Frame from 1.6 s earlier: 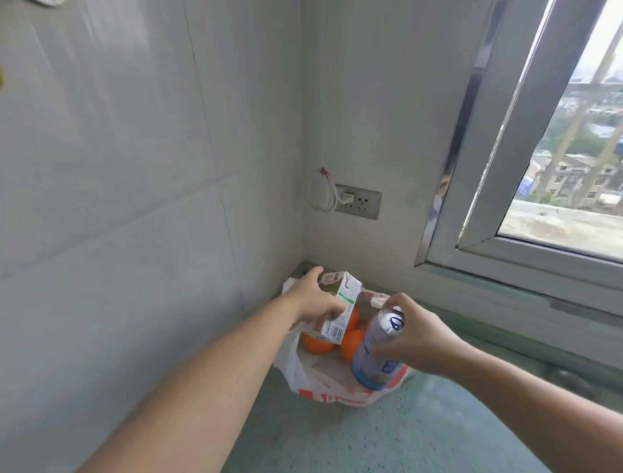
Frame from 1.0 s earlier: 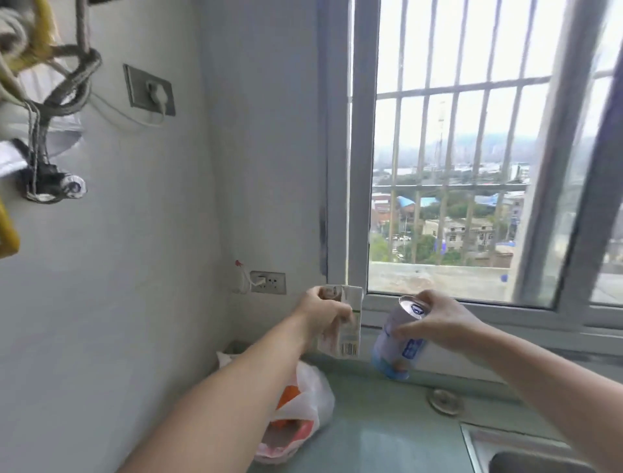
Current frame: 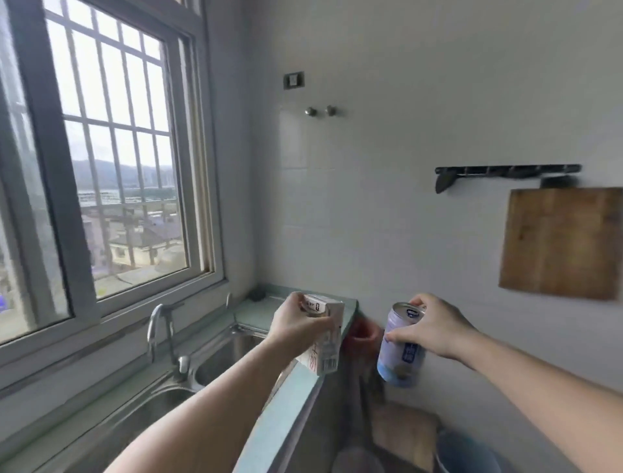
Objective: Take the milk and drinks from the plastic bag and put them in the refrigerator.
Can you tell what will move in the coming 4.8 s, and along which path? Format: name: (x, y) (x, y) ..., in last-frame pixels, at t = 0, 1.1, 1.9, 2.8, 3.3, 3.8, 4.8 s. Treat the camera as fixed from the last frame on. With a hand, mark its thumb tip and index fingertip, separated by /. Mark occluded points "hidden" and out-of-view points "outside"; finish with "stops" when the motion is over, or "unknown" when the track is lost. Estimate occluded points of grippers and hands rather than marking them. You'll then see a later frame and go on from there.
white milk carton: (321, 335) outside outside outside outside outside outside
lavender drink can: (402, 345) outside outside outside outside outside outside
left hand: (335, 322)/(320, 307) outside outside outside outside outside outside
right hand: (384, 336)/(403, 313) outside outside outside outside outside outside

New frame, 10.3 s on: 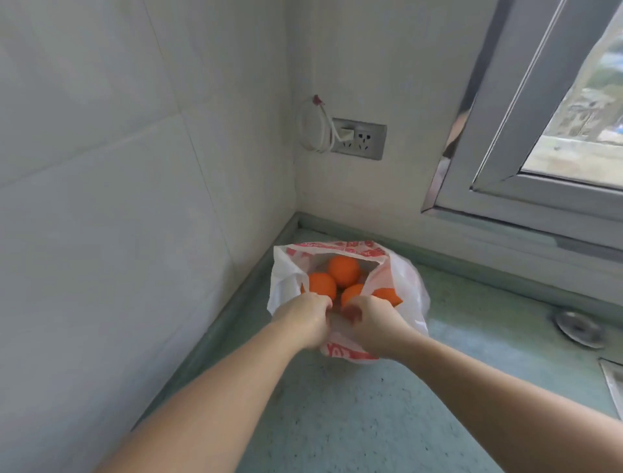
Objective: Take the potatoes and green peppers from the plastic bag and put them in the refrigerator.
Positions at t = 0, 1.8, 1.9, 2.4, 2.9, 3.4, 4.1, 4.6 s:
yellow potato: hidden (395, 294) (384, 294) (369, 291) (370, 288) (369, 289) (425, 241) outside
green bell pepper: hidden hidden hidden (388, 244) (388, 259) (388, 289) (496, 235) outside
left hand: (324, 312)/(334, 312) (389, 290)/(389, 293) (387, 290)/(387, 285) (371, 292)/(370, 271) (381, 296)/(370, 268) (386, 308)/(372, 271) (438, 267)/(435, 217) outside
right hand: (343, 316)/(343, 317) (368, 245)/(361, 239) (376, 244)/(372, 237) (381, 261)/(372, 241) (392, 269)/(383, 250) (392, 289)/(385, 263) (477, 257)/(496, 210) outside

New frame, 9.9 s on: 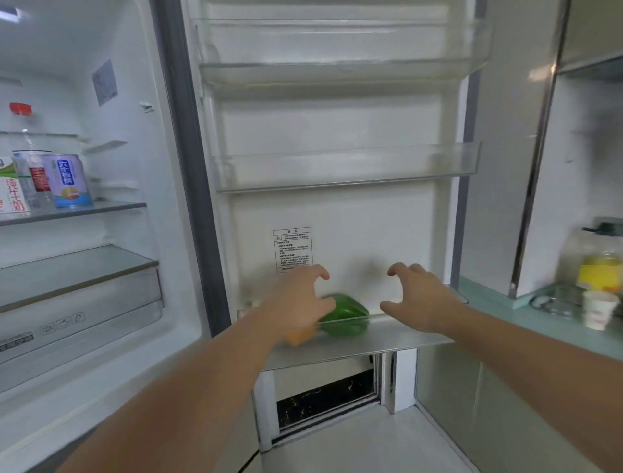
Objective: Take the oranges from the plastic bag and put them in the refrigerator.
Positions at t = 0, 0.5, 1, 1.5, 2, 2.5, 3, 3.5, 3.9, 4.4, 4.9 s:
left hand: (332, 298)/(330, 273) (510, 409)/(506, 351) unknown
right hand: (381, 300)/(387, 268) outside unknown

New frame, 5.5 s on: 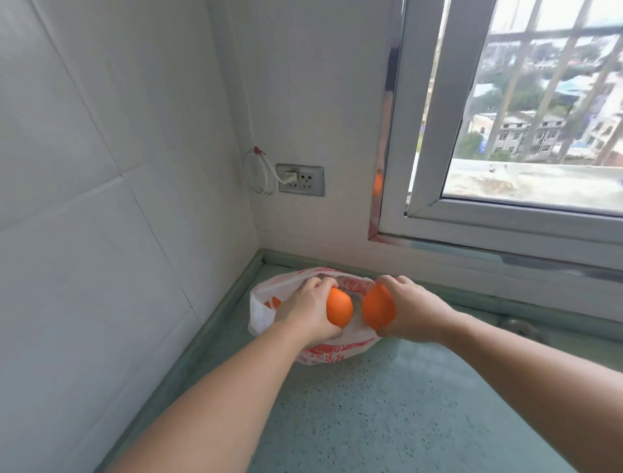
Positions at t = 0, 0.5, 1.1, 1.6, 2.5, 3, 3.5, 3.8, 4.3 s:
orange: (336, 307) (446, 269) (615, 303) hidden hidden hidden hidden hidden hidden
orange: (380, 307) (529, 285) outside hidden hidden hidden hidden hidden hidden
left hand: (343, 327)/(337, 282) (467, 303)/(442, 232) (618, 352)/outside unknown
right hand: (375, 332)/(373, 284) (512, 316)/(514, 255) outside unknown

